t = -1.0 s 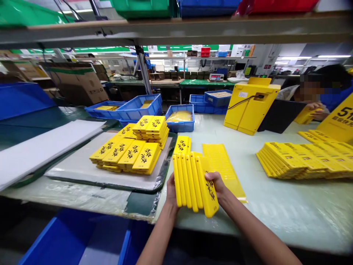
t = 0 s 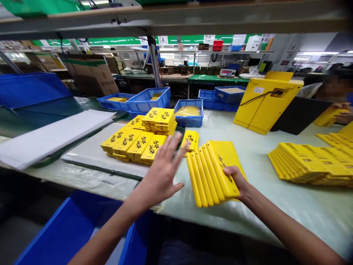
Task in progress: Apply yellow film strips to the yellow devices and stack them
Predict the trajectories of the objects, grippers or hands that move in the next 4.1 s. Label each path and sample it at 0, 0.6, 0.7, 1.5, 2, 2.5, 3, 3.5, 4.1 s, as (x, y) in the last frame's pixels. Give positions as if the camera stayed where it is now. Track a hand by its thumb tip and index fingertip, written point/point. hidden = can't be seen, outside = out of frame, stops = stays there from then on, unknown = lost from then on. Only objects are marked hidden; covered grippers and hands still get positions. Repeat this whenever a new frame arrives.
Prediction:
bunch of yellow devices: (211, 175) (201, 165) (205, 168) (202, 155) (203, 154) (205, 155) (205, 154) (206, 156) (207, 158)
yellow film strip: hidden hidden hidden hidden hidden hidden (239, 170) (222, 145) (201, 141)
left hand: (189, 179)/(199, 157) (208, 180)/(198, 152) (211, 180)/(200, 151) (210, 167)/(198, 143) (210, 168)/(198, 142) (210, 168)/(197, 143) (211, 169)/(198, 143) (211, 171)/(198, 143) (212, 174)/(195, 140)
right hand: (216, 173)/(202, 170) (210, 156)/(205, 155) (213, 155)/(204, 151) (251, 174)/(247, 170) (243, 169)/(244, 170) (241, 170)/(245, 171) (241, 170)/(245, 169) (227, 143)/(231, 146) (204, 137)/(206, 139)

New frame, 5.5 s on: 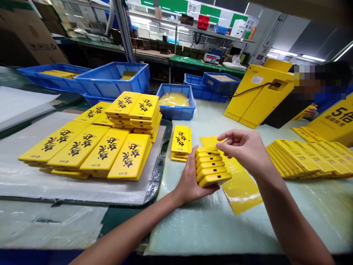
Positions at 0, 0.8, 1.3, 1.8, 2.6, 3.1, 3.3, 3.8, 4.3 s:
yellow film strip: (212, 146) (205, 150) (207, 149) hidden hidden hidden hidden hidden hidden
yellow film strip: hidden hidden hidden hidden hidden hidden (228, 184) (231, 183) (223, 152)
left hand: (219, 190)/(196, 146) (220, 190)/(205, 152) (219, 189)/(198, 148) (216, 185)/(195, 146) (216, 183)/(194, 145) (217, 185)/(196, 145) (218, 185)/(197, 146) (219, 186)/(197, 145) (219, 188)/(196, 146)
right hand: (217, 146)/(217, 144) (212, 153)/(211, 152) (209, 147)/(216, 156) (242, 154)/(237, 151) (239, 181)/(236, 179) (232, 184)/(234, 186) (231, 184)/(235, 185) (231, 179)/(237, 181) (231, 149)/(235, 151)

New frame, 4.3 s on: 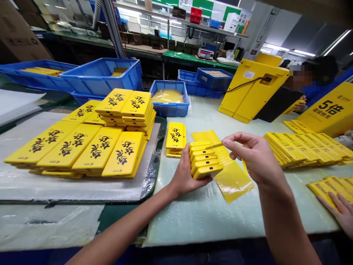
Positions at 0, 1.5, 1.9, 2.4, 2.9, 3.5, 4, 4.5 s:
yellow film strip: (215, 146) (230, 152) (210, 155) (202, 158) (202, 160) (205, 159) hidden hidden
right hand: (222, 143)/(226, 145) (228, 145)/(229, 141) (215, 149)/(218, 149) (206, 156)/(209, 155) (206, 157)/(212, 158) (208, 151)/(203, 137) (236, 159)/(233, 160) (228, 162)/(231, 161)

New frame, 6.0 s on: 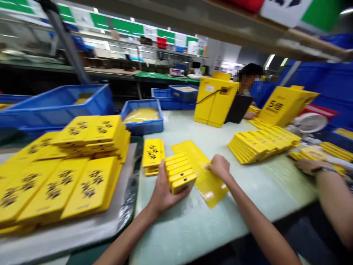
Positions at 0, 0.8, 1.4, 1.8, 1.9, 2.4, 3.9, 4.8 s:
yellow film strip: (204, 169) (195, 189) (195, 189) (198, 188) (203, 188) (194, 173) (179, 186) (179, 182)
right hand: (208, 165)/(211, 165) (185, 168)/(196, 173) (181, 172)/(192, 176) (185, 172)/(193, 176) (189, 171)/(198, 174) (194, 172)/(199, 166) (182, 178)/(184, 180) (181, 170)/(182, 176)

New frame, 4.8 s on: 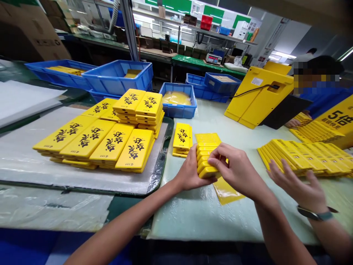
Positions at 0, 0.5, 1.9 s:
right hand: (213, 157)/(213, 163) (214, 150)/(214, 156) (210, 149)/(210, 153)

